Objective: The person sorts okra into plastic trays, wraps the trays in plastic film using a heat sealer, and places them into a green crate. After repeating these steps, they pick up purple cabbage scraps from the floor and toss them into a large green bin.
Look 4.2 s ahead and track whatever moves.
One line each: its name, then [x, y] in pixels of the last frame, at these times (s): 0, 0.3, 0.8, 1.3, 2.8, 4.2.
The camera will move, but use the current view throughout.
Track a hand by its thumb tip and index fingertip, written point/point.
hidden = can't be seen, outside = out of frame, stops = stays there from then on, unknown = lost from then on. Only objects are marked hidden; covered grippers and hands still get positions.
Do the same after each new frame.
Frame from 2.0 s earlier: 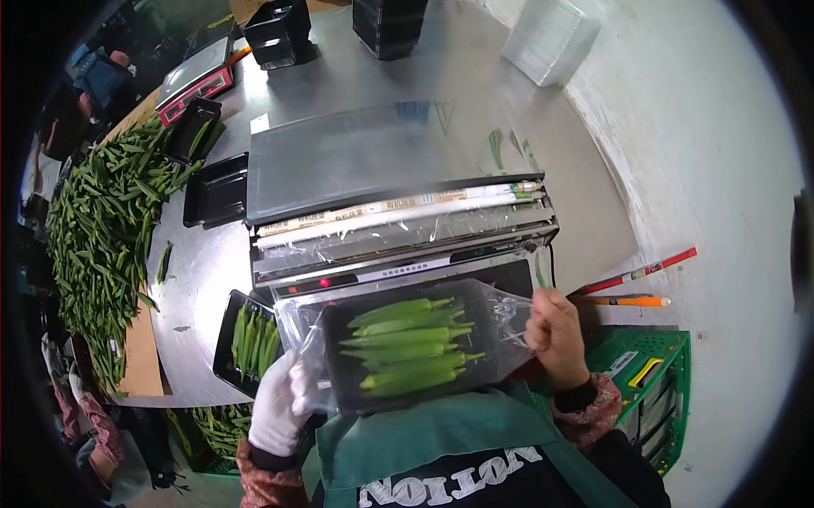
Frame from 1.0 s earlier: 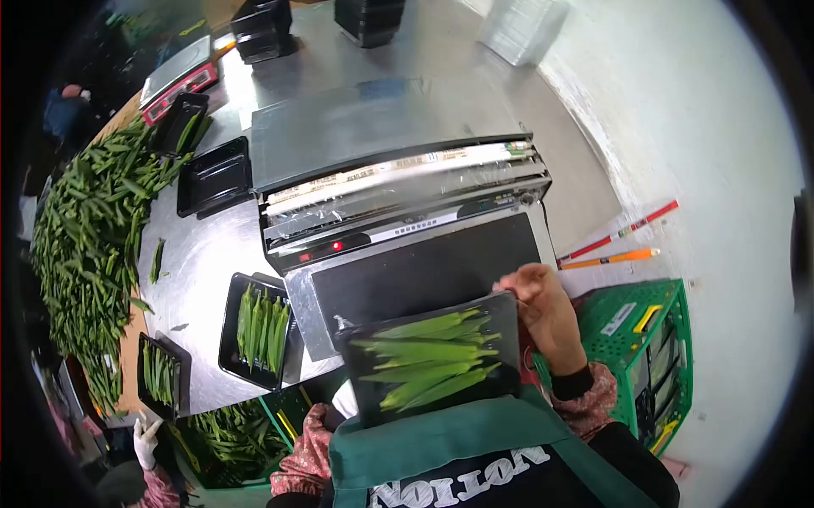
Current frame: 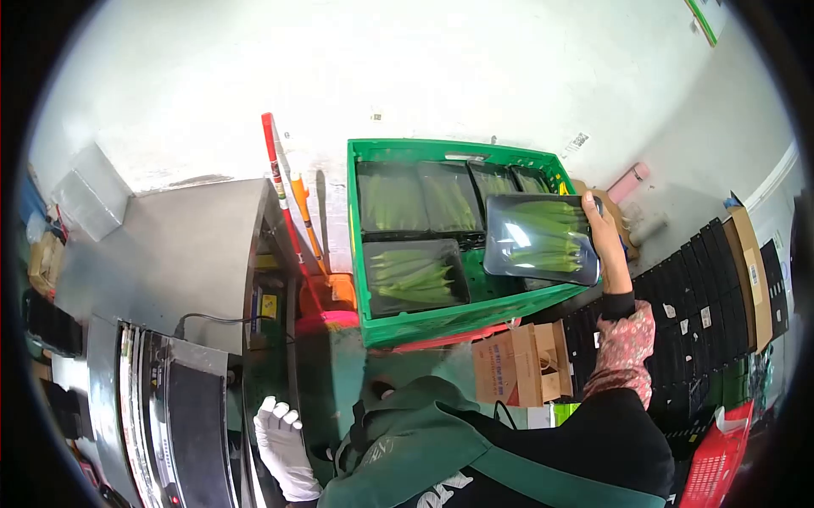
black tray of okra: [541, 237] [553, 255] [554, 255] hidden hidden hidden
left hand: [254, 418]/[271, 400] [294, 404]/[311, 394] [295, 413]/[310, 402] unknown
right hand: [584, 194]/[572, 202] [575, 212]/[571, 217] [554, 234]/[567, 227] unknown

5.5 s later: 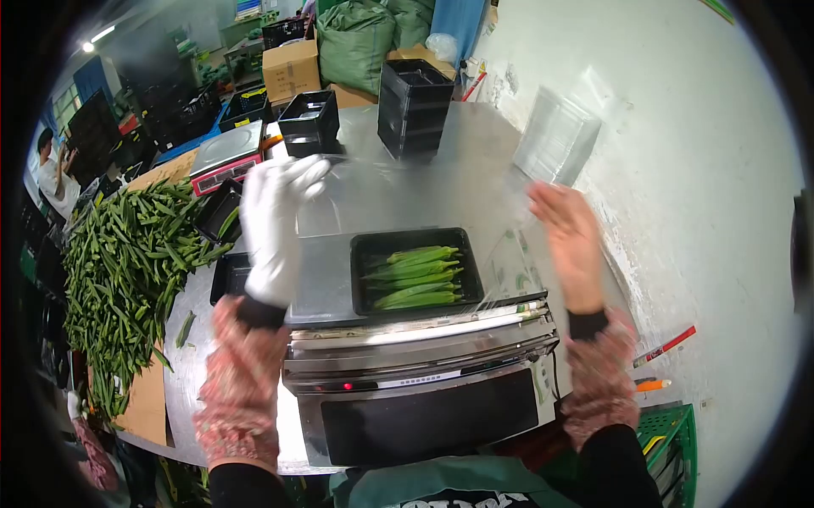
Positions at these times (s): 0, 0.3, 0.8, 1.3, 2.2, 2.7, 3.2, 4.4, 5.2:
black tray of okra: [416, 273] [417, 274] [411, 275] [417, 333] [422, 434] [426, 470] [419, 483] [649, 502] hidden
left hand: [292, 181]/[300, 178] [362, 237]/[367, 232] [366, 245]/[369, 248] [341, 306]/[371, 342] [339, 434]/[351, 443] [345, 473]/[355, 477] [347, 479]/[363, 475] [570, 477]/[575, 484] [499, 473]/[510, 474]
right hand: [563, 206]/[548, 200] [461, 229]/[460, 233] [460, 220]/[449, 245] [482, 280]/[462, 311] [506, 410]/[502, 424] [509, 443]/[510, 454] [473, 431]/[471, 434] outside outside

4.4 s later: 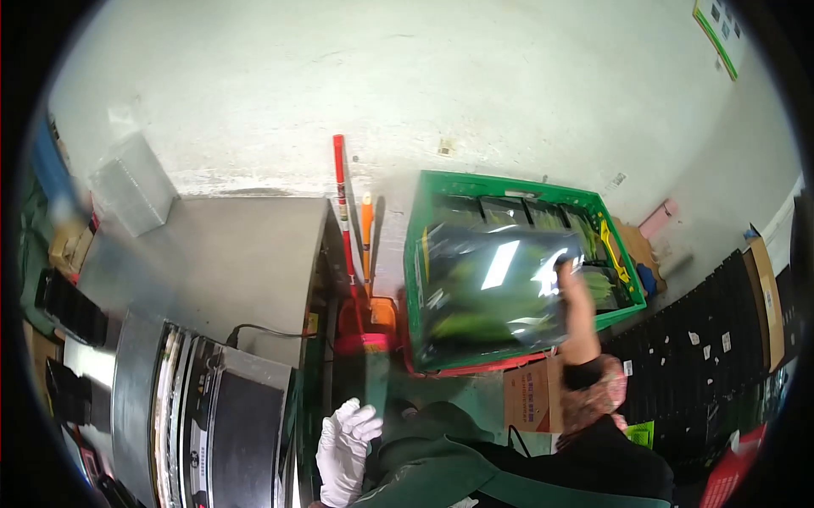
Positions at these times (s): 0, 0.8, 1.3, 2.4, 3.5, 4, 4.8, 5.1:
black tray of okra: outside outside hidden [136, 410] [122, 430] [122, 430] [123, 431] [129, 445]
left hand: [322, 418]/[353, 405] [281, 473]/[295, 460] unknown
right hand: [564, 267]/[545, 266] [526, 285]/[546, 259] unknown

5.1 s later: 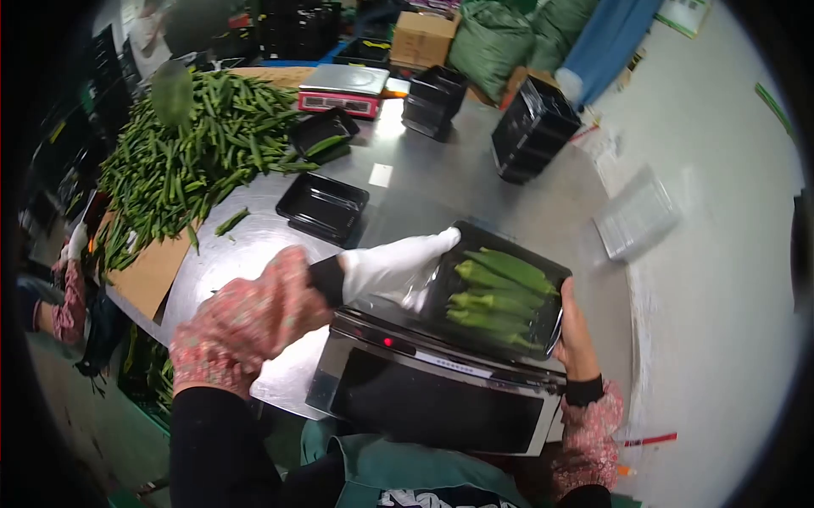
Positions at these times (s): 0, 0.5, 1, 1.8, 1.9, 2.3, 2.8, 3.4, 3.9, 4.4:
black tray of okra: [499, 295] [450, 400] [438, 421] [406, 474] [402, 478] [428, 506] outside outside hidden outside
left hand: [455, 240]/[465, 277] [405, 347]/[411, 368] [353, 385]/[358, 400] [379, 439]/[392, 446] [379, 441]/[392, 448] [414, 485]/[421, 490] outside outside outside outside
right hand: [567, 285]/[531, 307] [518, 384]/[482, 390] [531, 423]/[534, 418] [489, 466]/[470, 456] [495, 473]/[472, 459] outside/[481, 506] outside unknown

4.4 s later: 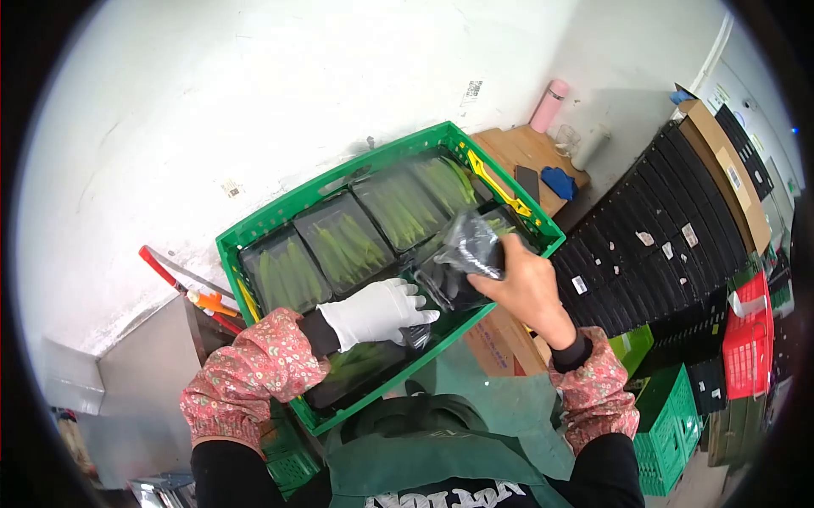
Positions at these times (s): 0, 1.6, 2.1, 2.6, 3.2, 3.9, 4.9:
black tray of okra: [413, 328] hidden hidden outside outside hidden hidden
black tray of okra: [466, 258] hidden hidden hidden outside hidden hidden
green plastic crate with yellow latches: [384, 267] hidden hidden outside outside outside [708, 494]

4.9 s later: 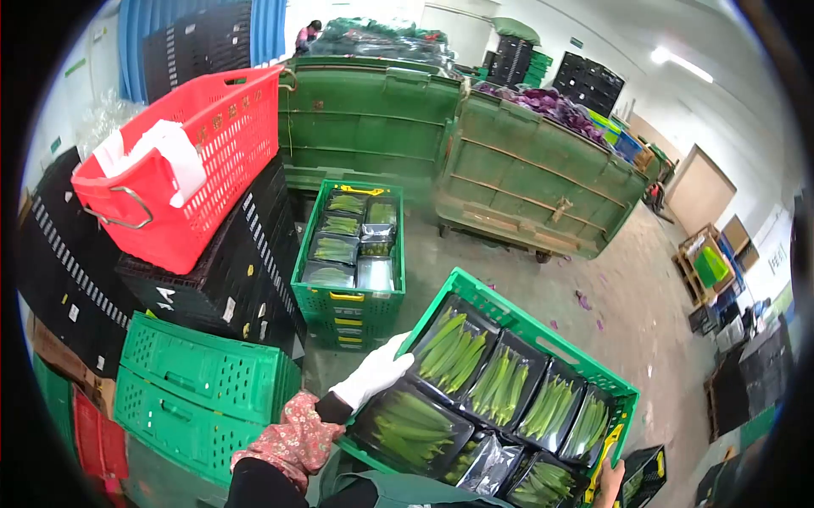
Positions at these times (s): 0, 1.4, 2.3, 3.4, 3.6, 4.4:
black tray of okra: [543, 486] [391, 184] [388, 179] [384, 182] stops
black tray of okra: [483, 464] [389, 218] hidden [381, 209] stops
black tray of okra: [504, 471] [389, 203] [389, 199] stops
green plastic crate with yellow latches: [490, 406] [352, 226] [353, 223] [352, 222] [351, 214] [351, 214]
left hand: [410, 359]/[412, 333] [348, 246]/[338, 258] [390, 245]/[370, 248] [382, 245]/[375, 241] [381, 248]/[368, 246] [392, 285]/[378, 283]
right hand: [605, 458]/[608, 457] [369, 154]/[370, 154] [405, 155]/[413, 152] [415, 170]/[415, 179] [471, 227]/[474, 234] [536, 286]/[534, 288]

